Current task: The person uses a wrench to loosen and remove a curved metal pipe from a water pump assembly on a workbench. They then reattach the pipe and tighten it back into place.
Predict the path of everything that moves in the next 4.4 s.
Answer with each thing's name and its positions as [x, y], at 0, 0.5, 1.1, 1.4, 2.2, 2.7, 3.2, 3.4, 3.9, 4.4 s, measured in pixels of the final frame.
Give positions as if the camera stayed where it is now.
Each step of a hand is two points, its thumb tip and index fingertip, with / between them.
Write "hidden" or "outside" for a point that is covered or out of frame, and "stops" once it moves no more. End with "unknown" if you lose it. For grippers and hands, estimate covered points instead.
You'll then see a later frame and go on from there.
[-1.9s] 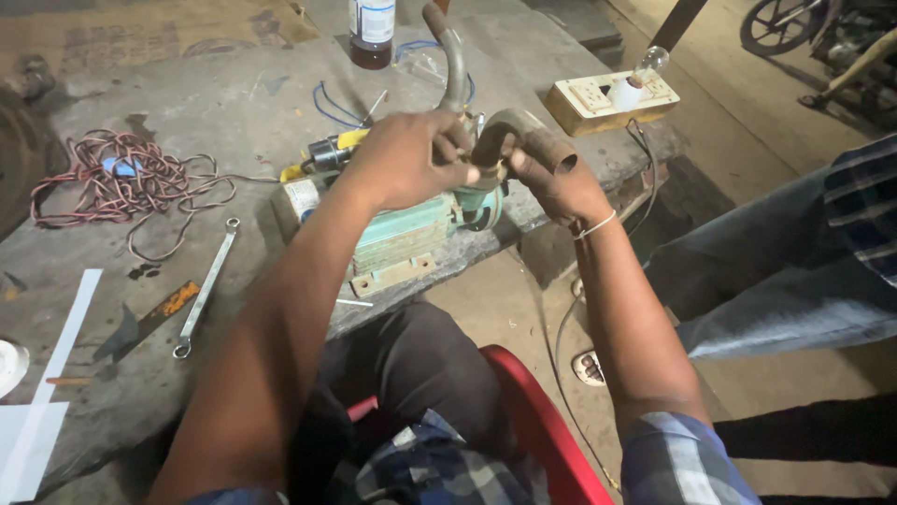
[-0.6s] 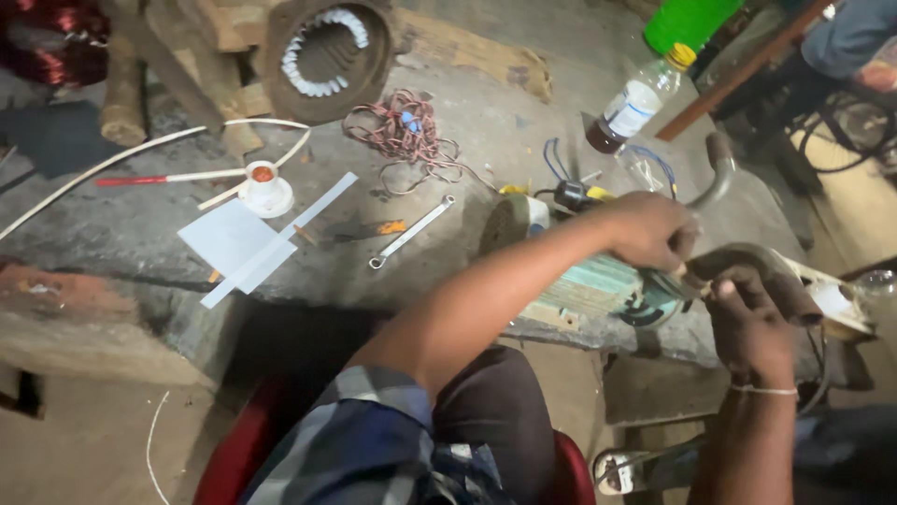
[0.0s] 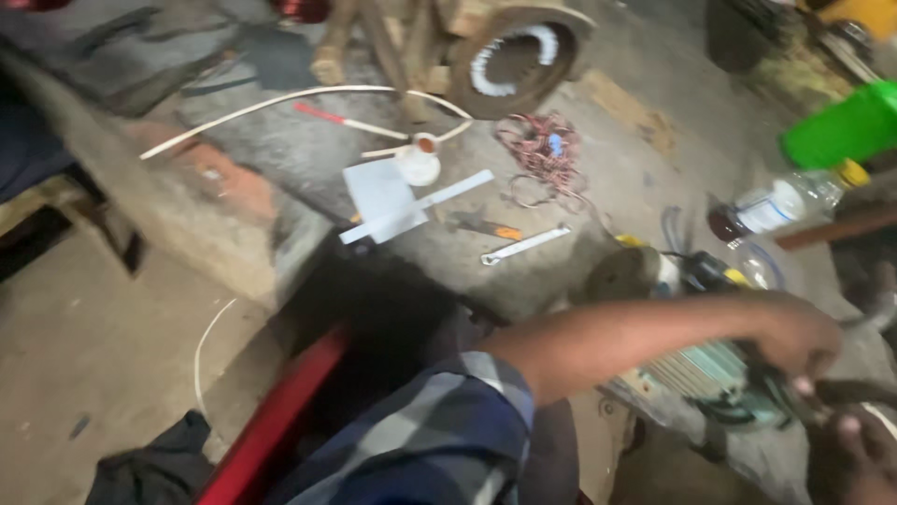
curved metal pipe with flange: [858, 394] [853, 403] [863, 417] [856, 415] [855, 415] [848, 411] [845, 410] [843, 408] [842, 407] [813, 384]
left hand: [802, 405]/[815, 388] [806, 417]/[822, 385] [784, 413]/[795, 380] [777, 412]/[777, 373] [815, 406]/[856, 396] [805, 405]/[824, 385] [807, 404]/[832, 384] [801, 402]/[820, 387] [800, 400]/[822, 384] [780, 391]/[797, 376]
right hand: [826, 399]/[834, 391] [823, 424]/[834, 411] [820, 429]/[818, 416] [812, 426]/[808, 419] [821, 424]/[818, 408] [812, 423]/[813, 405] [810, 421]/[809, 404] [811, 419]/[804, 406] [810, 419]/[810, 402] [784, 425]/[795, 394]

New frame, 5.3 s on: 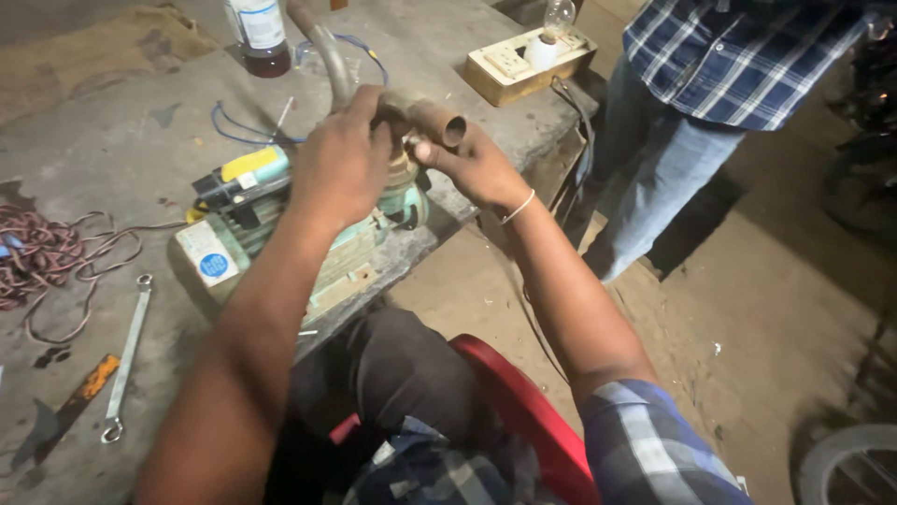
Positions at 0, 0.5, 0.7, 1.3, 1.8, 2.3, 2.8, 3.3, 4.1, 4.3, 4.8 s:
curved metal pipe with flange: [402, 105] [386, 38] [367, 55] [379, 50] [361, 110] [332, 133] [287, 133] [246, 105] [428, 227] [466, 260] [451, 314]
flat oval gasket: hidden hidden [394, 154] [392, 159] [406, 186] [419, 211] [432, 205] [465, 221] hidden hidden hidden
left hand: [389, 127]/[380, 92] [391, 61]/[385, 79] [376, 76]/[385, 108] [379, 61]/[395, 90] [375, 118]/[359, 88] [341, 146]/[326, 109] [302, 140]/[329, 121] [247, 126]/[284, 111] [419, 236]/[407, 201] [434, 261]/[452, 225] [432, 345]/[421, 300]
right hand: [415, 150]/[408, 120] [426, 116]/[413, 125] [433, 116]/[431, 136] [470, 98]/[458, 119] [479, 178]/[438, 186] [451, 197]/[428, 213] [458, 204]/[450, 223] [480, 212]/[479, 224] [444, 263]/[434, 253] [458, 265]/[435, 261] [456, 323]/[444, 317]

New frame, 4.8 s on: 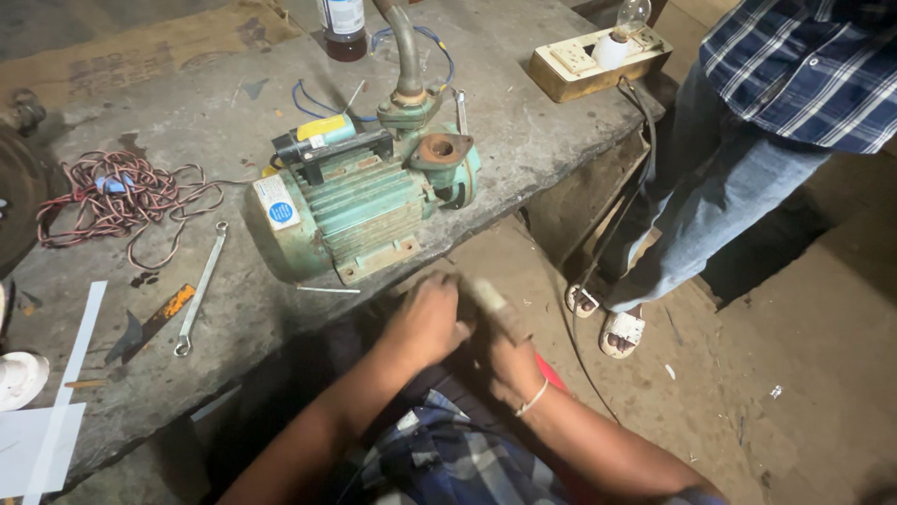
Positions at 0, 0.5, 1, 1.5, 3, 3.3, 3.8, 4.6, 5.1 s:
curved metal pipe with flange: [485, 296] [477, 277] [447, 83] [465, 102] [456, 96] stops
left hand: [463, 323]/[458, 279] [474, 303]/[475, 277] [459, 147]/[425, 125] [454, 169]/[437, 145] [454, 173]/[428, 137] [450, 170]/[425, 139] [455, 168]/[423, 140] [454, 174]/[433, 141] [455, 171]/[433, 139]
right hand: [488, 305]/[478, 298] [506, 290]/[489, 291] [529, 216]/[528, 202] [478, 117]/[474, 111] [474, 133]/[472, 129] [477, 131]/[470, 129] [474, 120]/[466, 122] [475, 105]/[474, 130] [470, 112]/[464, 125]

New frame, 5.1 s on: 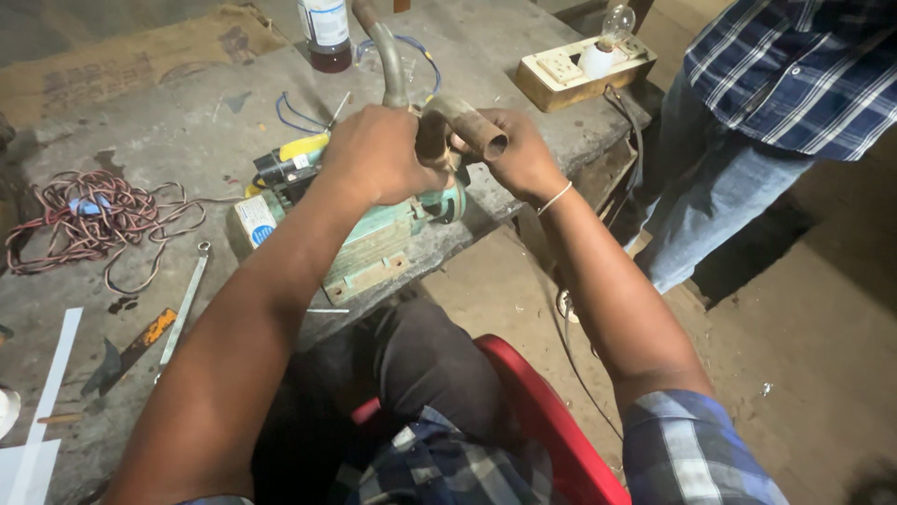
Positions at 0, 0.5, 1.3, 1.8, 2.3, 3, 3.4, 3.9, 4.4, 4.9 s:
right hand: [458, 127]/[453, 139] [457, 138]/[446, 132] [450, 133]/[476, 144] [451, 134]/[460, 141] [455, 138]/[466, 143] [455, 140]/[462, 140] [459, 129]/[471, 142] [455, 134]/[460, 138] [452, 131]/[462, 142] [455, 146]/[451, 135]

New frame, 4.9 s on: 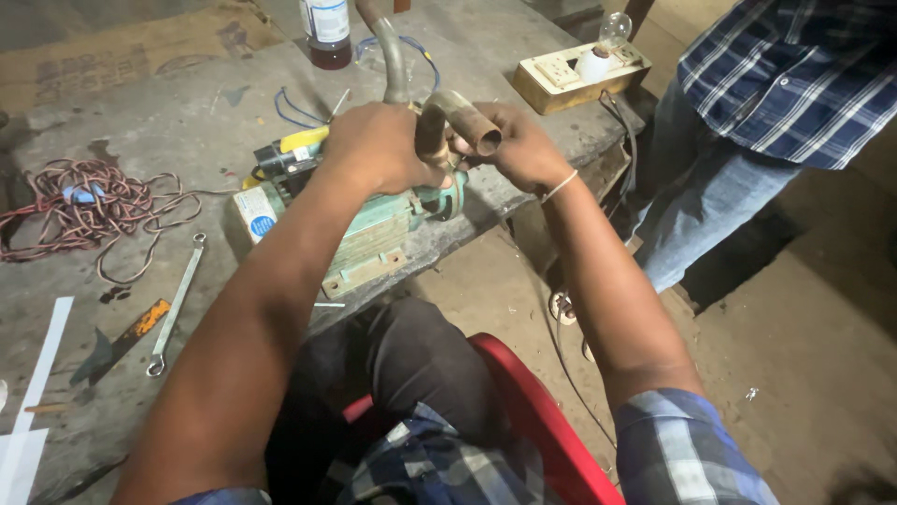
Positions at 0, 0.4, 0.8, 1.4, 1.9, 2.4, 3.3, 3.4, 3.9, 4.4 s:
left hand: [440, 187]/[410, 147] [352, 188]/[373, 149] [392, 138]/[397, 113] [404, 144]/[403, 127] [409, 148]/[406, 132] [404, 185]/[387, 152] [401, 171]/[397, 162] [399, 158]/[394, 139] [412, 149]/[410, 138] [407, 141]/[402, 135]
right hand: [454, 144]/[451, 134] [456, 130]/[467, 131] [456, 136]/[452, 122] [458, 140]/[453, 119] [460, 137]/[457, 125] [469, 143]/[472, 126] [404, 153]/[421, 142] [428, 154]/[436, 145] [433, 295]/[431, 286] [421, 300]/[419, 293]

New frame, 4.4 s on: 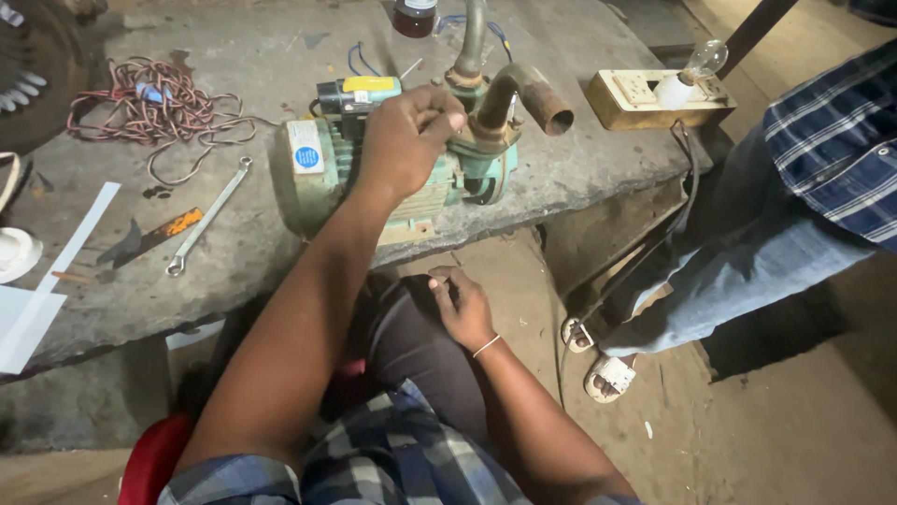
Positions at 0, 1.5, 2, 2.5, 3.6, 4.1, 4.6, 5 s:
left hand: [461, 115]/[459, 108] [462, 115]/[458, 106] [464, 116]/[455, 102] [461, 122]/[455, 108] [459, 126]/[454, 111] [455, 129]/[456, 115] [454, 129]/[456, 115] [450, 138]/[448, 119]
right hand: [434, 282]/[435, 274] [425, 289]/[427, 279] [425, 290]/[427, 281] [532, 194]/[536, 181] [519, 126]/[521, 100] [518, 127]/[520, 94] [517, 129]/[518, 99] [509, 135]/[508, 111]

